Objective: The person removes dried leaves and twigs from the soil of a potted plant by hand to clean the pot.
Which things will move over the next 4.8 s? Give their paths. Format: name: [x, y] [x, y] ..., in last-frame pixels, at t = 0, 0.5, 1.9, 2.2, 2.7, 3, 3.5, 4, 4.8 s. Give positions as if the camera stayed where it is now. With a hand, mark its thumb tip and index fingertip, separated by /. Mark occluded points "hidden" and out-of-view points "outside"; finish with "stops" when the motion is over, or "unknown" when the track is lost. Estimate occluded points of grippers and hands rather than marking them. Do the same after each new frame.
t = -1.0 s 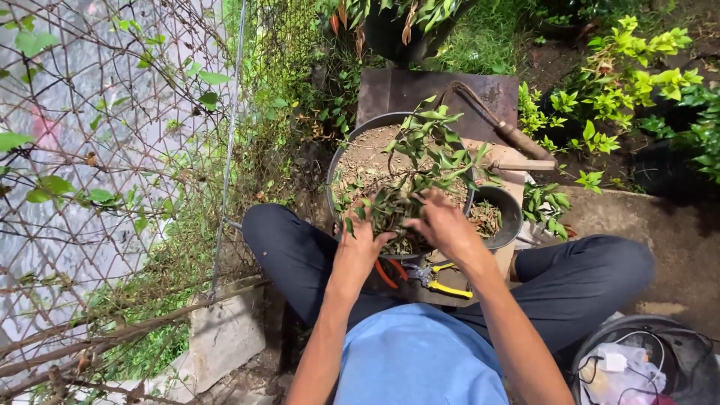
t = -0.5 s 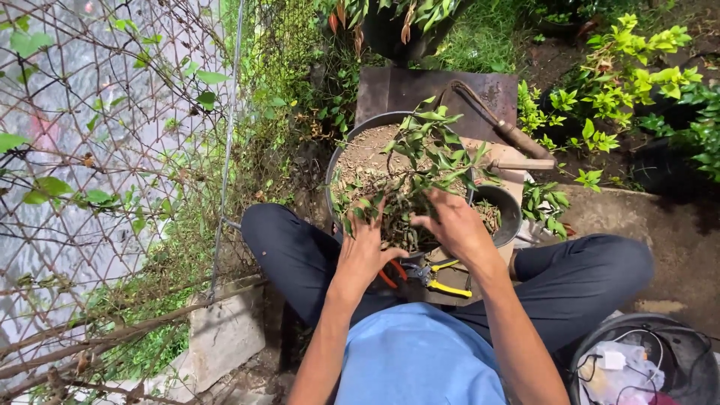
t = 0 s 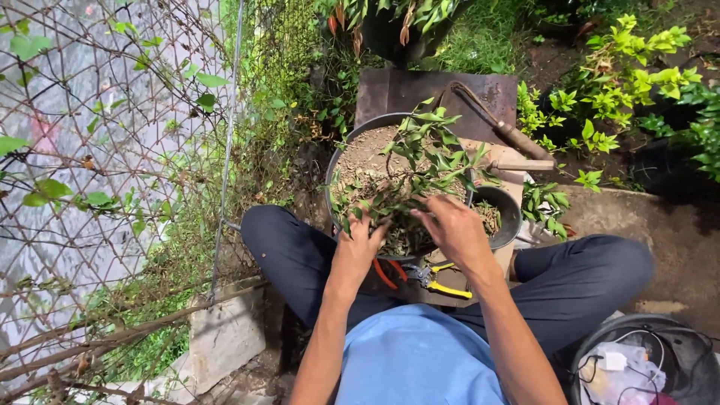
left hand: [382, 229]/[384, 219] [387, 229]/[374, 203] [397, 238]/[371, 211] [391, 234]/[369, 212] [384, 233]/[368, 217] [386, 239]/[374, 223] [379, 259]/[372, 227] [383, 211]/[375, 208] [362, 218]/[376, 230]
right hand: [416, 214]/[421, 205] [405, 245]/[413, 240] [425, 207]/[428, 197] [425, 210]/[429, 200] [421, 213]/[426, 205] [412, 223]/[412, 214] [438, 215]/[430, 205] [435, 211]/[429, 199] [457, 208]/[451, 197]

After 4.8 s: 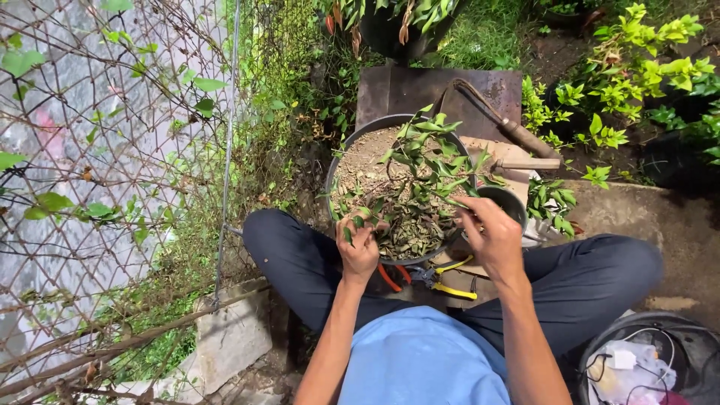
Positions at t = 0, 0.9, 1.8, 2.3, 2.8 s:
left hand: [363, 222]/[377, 234] [373, 228]/[374, 227] [395, 256]/[370, 213] [384, 224]/[377, 191] [387, 258]/[382, 225]
right hand: [459, 211]/[453, 200] [421, 211]/[423, 221] [420, 231]/[428, 204] [418, 219]/[430, 208] [416, 227]/[423, 217]

